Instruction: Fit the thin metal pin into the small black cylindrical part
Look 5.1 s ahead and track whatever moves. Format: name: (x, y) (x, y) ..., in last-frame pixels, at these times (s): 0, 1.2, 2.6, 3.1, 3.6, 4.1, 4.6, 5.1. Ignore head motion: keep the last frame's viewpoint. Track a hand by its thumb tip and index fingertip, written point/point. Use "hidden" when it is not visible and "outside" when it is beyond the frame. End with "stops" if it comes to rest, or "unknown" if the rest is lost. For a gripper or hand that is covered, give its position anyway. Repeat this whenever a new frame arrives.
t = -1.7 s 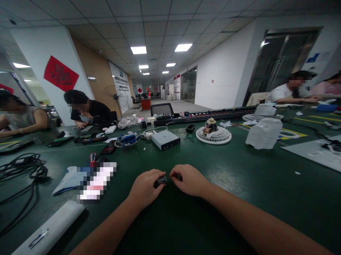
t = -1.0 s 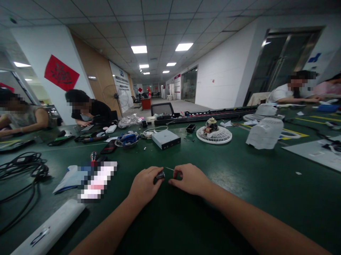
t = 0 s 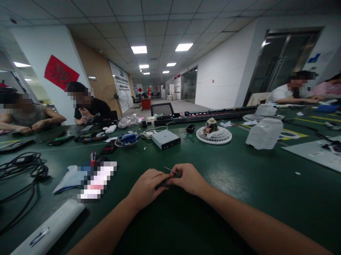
small black cylindrical part: (162, 183) (159, 177) (162, 180) (163, 182) (160, 180) (160, 179) (164, 184) (163, 179)
left hand: (166, 188)/(171, 177) (161, 180)/(163, 173) (166, 186)/(166, 175) (164, 188)/(168, 178) (164, 185)/(167, 175) (166, 184)/(167, 173) (166, 189)/(170, 180) (166, 185)/(168, 176)
right hand: (168, 183)/(171, 179) (173, 176)/(169, 177) (169, 178)/(167, 178) (169, 181)/(167, 179) (169, 179)/(168, 178) (169, 175)/(166, 175) (170, 182)/(169, 178) (167, 177)/(168, 176)

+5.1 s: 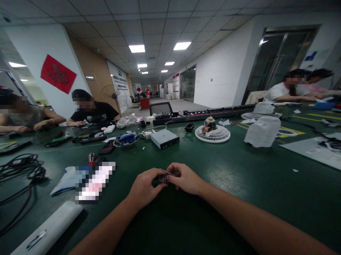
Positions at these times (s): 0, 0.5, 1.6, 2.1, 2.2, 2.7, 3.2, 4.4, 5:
small black cylindrical part: (161, 178) (157, 178) (159, 177) (155, 174) (156, 174) (162, 180) (162, 181) (157, 177) (158, 179)
left hand: (164, 185)/(167, 175) (161, 183)/(162, 174) (160, 181)/(163, 172) (156, 178)/(159, 167) (157, 179)/(160, 169) (165, 187)/(167, 175) (165, 188)/(168, 176) (160, 180)/(162, 174) (160, 182)/(163, 175)
right hand: (166, 177)/(166, 175) (172, 174)/(168, 175) (172, 178)/(174, 178) (169, 180)/(167, 179) (169, 177)/(167, 176) (169, 178)/(168, 176) (166, 181)/(168, 179) (171, 179)/(168, 180) (172, 180)/(170, 181)

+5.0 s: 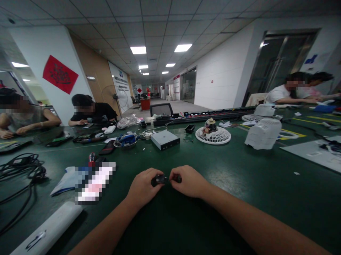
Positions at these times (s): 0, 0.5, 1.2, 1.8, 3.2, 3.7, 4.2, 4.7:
small screwdriver with thin metal shaft: (174, 178) (173, 175) (174, 169) (174, 169) (174, 178) (174, 180) (175, 173) (174, 170)
left hand: (161, 183)/(163, 177) (160, 182)/(163, 175) (161, 183)/(162, 173) (165, 191)/(169, 180) (161, 182)/(163, 175) (162, 184)/(165, 176) (158, 179)/(159, 171) (165, 186)/(166, 176)
right hand: (173, 181)/(171, 183) (172, 178)/(171, 179) (170, 177)/(167, 174) (166, 185)/(167, 177) (172, 179)/(168, 179) (173, 181)/(169, 181) (174, 178)/(175, 176) (168, 179)/(167, 177)

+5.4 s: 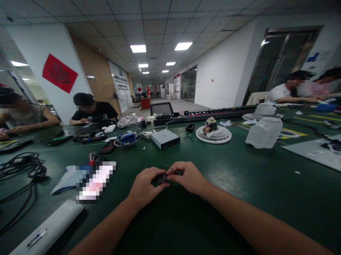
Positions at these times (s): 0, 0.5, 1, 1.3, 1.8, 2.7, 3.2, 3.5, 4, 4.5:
small black cylindrical part: (161, 178) (163, 185) (156, 173) (159, 176) (158, 178) (157, 176) (157, 175) (158, 177) (161, 179) (162, 180)
small screwdriver with thin metal shaft: (174, 169) (171, 173) (174, 168) (173, 171) (174, 176) (176, 172) (176, 168) (176, 170) (175, 171) (174, 172)
left hand: (167, 185)/(167, 175) (168, 191)/(171, 179) (161, 177)/(161, 168) (162, 182)/(163, 171) (161, 182)/(165, 173) (158, 180)/(162, 171) (160, 179)/(161, 171) (162, 181)/(163, 171) (166, 186)/(167, 174) (167, 187)/(168, 175)
right hand: (168, 178)/(166, 176) (166, 183)/(168, 177) (174, 168)/(173, 170) (173, 173)/(171, 174) (173, 177)/(171, 178) (175, 179)/(179, 180) (173, 174)/(173, 170) (169, 172)/(169, 173) (169, 178)/(166, 175) (169, 178)/(166, 177)

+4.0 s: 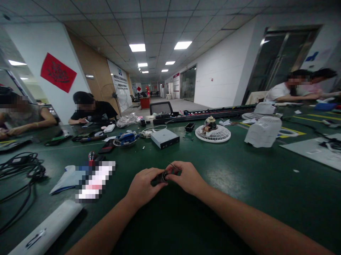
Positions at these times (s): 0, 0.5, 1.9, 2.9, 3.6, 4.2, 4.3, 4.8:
small screwdriver with thin metal shaft: (174, 170) (173, 171) (175, 170) (174, 178) (173, 177) (175, 171) (175, 170) (176, 168)
right hand: (168, 177)/(166, 174) (168, 177)/(165, 176) (167, 181)/(169, 177) (173, 179)/(170, 180) (171, 179)/(171, 180) (173, 186)/(176, 182) (172, 178)/(173, 179) (169, 174)/(165, 175)

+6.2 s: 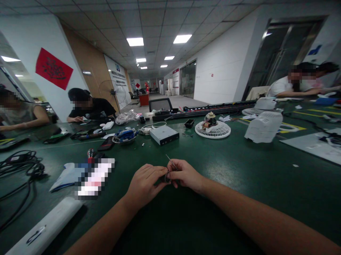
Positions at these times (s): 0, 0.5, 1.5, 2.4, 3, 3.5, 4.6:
small black cylindrical part: (164, 178) (163, 175) (157, 172) (156, 172) (158, 169) (162, 167) (162, 176)
small screwdriver with thin metal shaft: (172, 163) (171, 163) (174, 168) (177, 174) (177, 159) (178, 158) (174, 167)
left hand: (168, 181)/(169, 174) (167, 180)/(167, 171) (160, 177)/(161, 167) (160, 175)/(160, 166) (160, 172)/(163, 161) (162, 173)/(163, 163) (162, 182)/(166, 173)
right hand: (165, 177)/(170, 172) (164, 174)/(167, 171) (173, 171)/(171, 171) (176, 192)/(180, 184) (168, 172)/(169, 169) (169, 166)/(167, 164) (167, 178)/(169, 174)

